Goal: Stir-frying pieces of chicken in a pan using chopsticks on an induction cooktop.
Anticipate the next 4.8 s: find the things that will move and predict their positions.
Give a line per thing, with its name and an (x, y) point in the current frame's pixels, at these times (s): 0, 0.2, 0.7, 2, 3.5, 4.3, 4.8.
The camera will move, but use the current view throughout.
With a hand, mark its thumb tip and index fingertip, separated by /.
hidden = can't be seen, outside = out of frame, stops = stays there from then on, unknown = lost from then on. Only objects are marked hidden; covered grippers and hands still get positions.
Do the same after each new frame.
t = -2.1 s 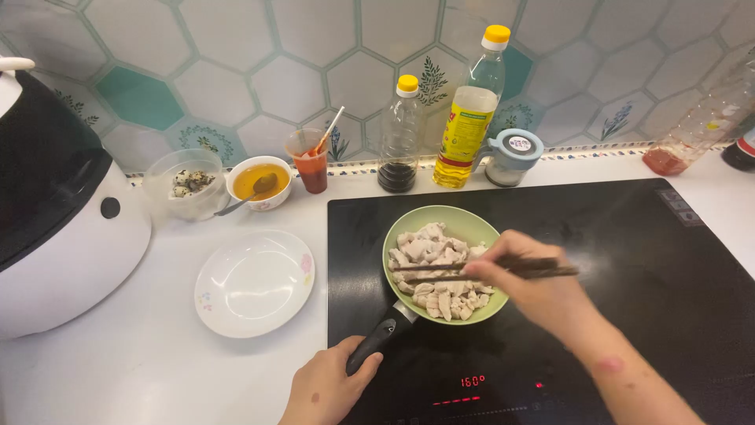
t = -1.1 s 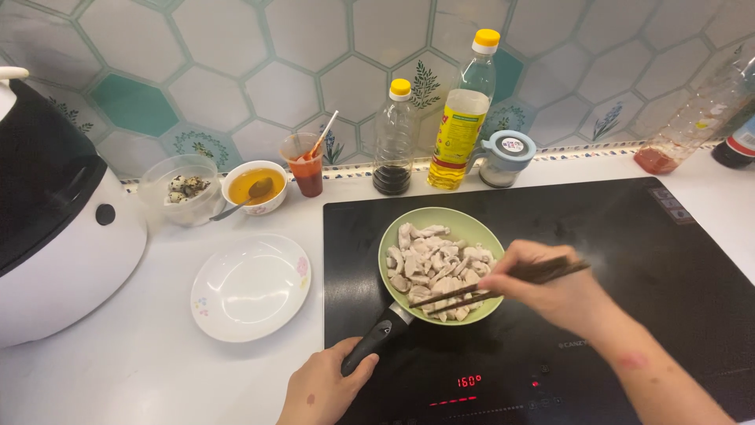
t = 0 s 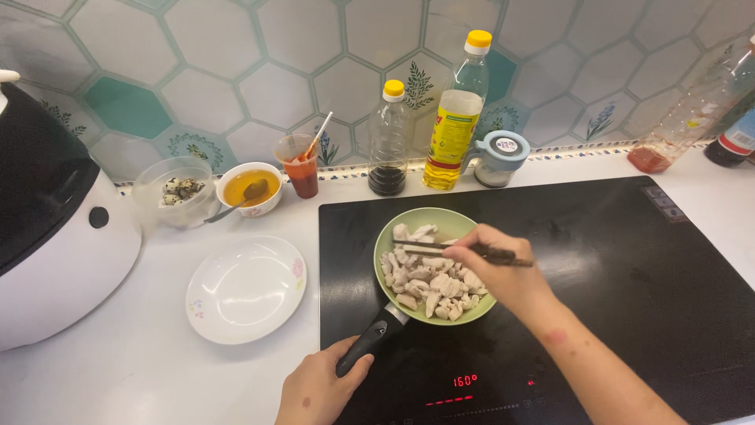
dark wooden chopsticks: (464, 253) (501, 224) (490, 249) (509, 260) (521, 259) (515, 223) (500, 229)
right hand: (450, 254)/(455, 251) (487, 221)/(491, 222) (477, 235)/(479, 242) (498, 258)/(499, 257) (514, 238)/(516, 255) (510, 205)/(513, 217) (493, 201)/(493, 217)

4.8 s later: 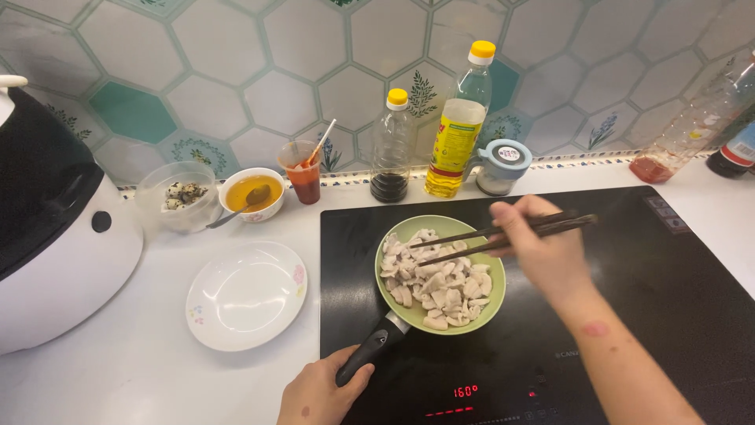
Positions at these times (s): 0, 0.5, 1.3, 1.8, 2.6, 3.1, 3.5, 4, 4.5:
dark wooden chopsticks: (505, 237) (531, 226) (494, 257) (514, 260) (518, 263) (496, 305) (526, 252) (509, 299) (520, 252)
right hand: (498, 209)/(498, 225) (518, 204)/(518, 219) (488, 245)/(488, 254) (509, 244)/(511, 256) (514, 246)/(517, 256) (483, 310)/(491, 304) (511, 253)/(515, 252) (496, 305)/(504, 302) (507, 254)/(512, 253)

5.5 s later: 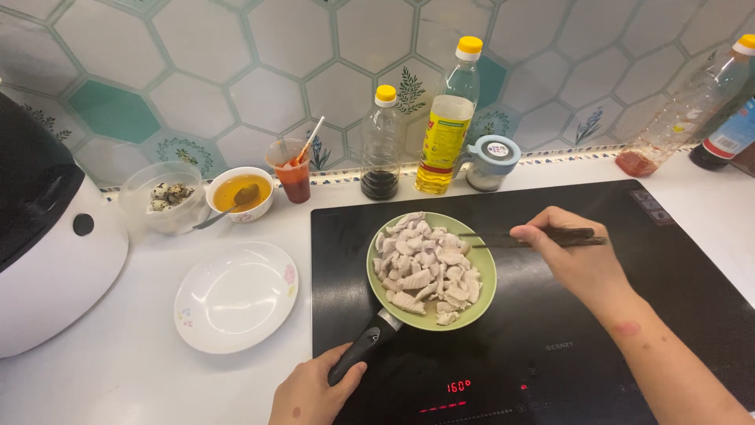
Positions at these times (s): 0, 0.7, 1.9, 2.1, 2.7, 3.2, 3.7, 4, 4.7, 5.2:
dark wooden chopsticks: (533, 240) (525, 261) (488, 215) (436, 257) (486, 247) (449, 281) (471, 239) (495, 251) (480, 250) (475, 289)
right hand: (516, 233)/(521, 236) (513, 239)/(517, 260) (471, 196)/(472, 211) (424, 246)/(430, 251) (473, 235)/(484, 243) (436, 283)/(445, 280) (464, 236)/(474, 239) (478, 244)/(481, 249) (473, 248)/(479, 250) (463, 302)/(471, 292)

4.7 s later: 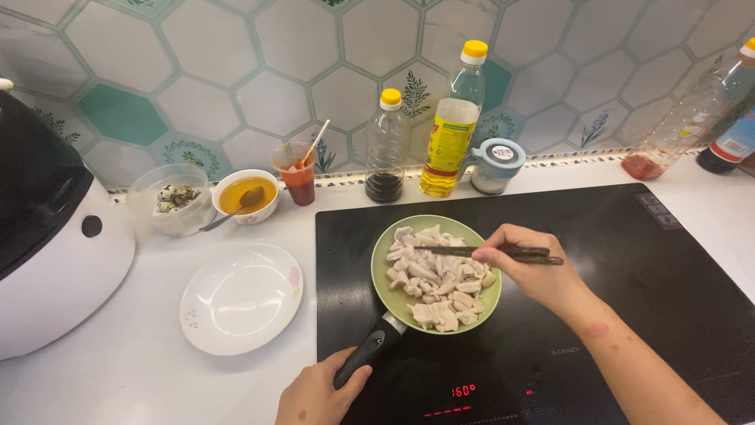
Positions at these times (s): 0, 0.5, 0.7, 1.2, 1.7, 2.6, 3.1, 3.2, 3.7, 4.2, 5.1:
dark wooden chopsticks: (488, 254) (484, 294) (515, 265) (493, 268) (498, 255) (479, 254) (505, 254) (513, 244) (539, 241) (539, 249) (551, 256)
right hand: (481, 252)/(487, 254) (471, 306)/(479, 297) (498, 271)/(505, 265) (482, 265)/(489, 267) (482, 250)/(491, 253) (468, 254)/(470, 255) (494, 240)/(501, 252) (501, 228)/(504, 239) (514, 218)/(525, 237) (520, 221)/(532, 245) (536, 225)/(541, 252)

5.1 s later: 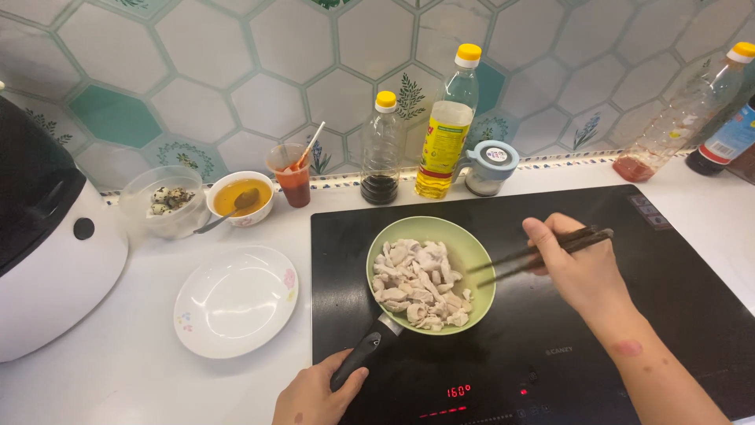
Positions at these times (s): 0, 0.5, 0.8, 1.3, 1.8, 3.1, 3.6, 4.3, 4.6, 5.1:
dark wooden chopsticks: (540, 255) (528, 268) (482, 292) (496, 281) (467, 271) (485, 236) (468, 245) (496, 233) (511, 238) (516, 232)
chicken pieces: (420, 283) (415, 278) (421, 264) (430, 268) (437, 265) (434, 275) (434, 277) (433, 279) (430, 282) (427, 282)
right hand: (525, 225)/(531, 251) (523, 245)/(523, 258) (465, 302)/(476, 298) (485, 280)/(491, 280) (452, 274)/(457, 272) (476, 222)/(478, 230) (456, 235)/(460, 241) (482, 227)/(484, 233) (495, 224)/(499, 236) (503, 209)/(506, 231)

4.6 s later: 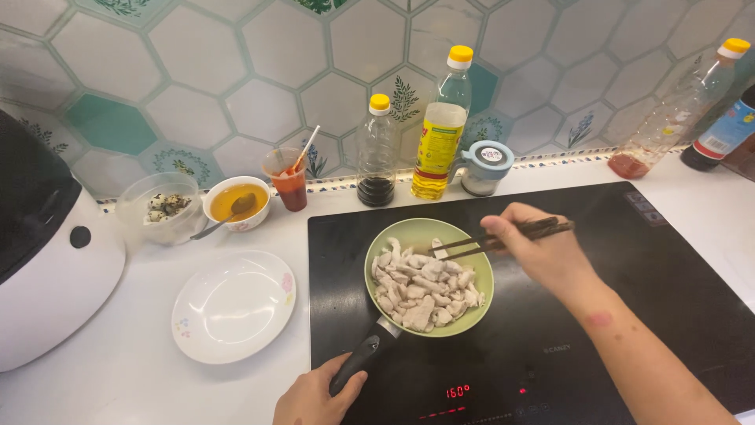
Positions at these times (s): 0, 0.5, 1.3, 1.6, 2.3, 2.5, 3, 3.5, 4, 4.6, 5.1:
dark wooden chopsticks: (503, 238) (508, 233) (490, 251) (490, 259) (501, 263) (499, 249) (470, 306) (496, 249) (458, 269) (483, 231) (443, 269)
right hand: (487, 225)/(491, 237) (494, 210)/(499, 232) (475, 248)/(479, 250) (478, 257)/(484, 259) (485, 267)/(488, 264) (485, 253)/(488, 251) (460, 316)/(468, 310) (481, 251)/(484, 250) (445, 265)/(447, 268) (470, 225)/(477, 230) (434, 265)/(436, 266)

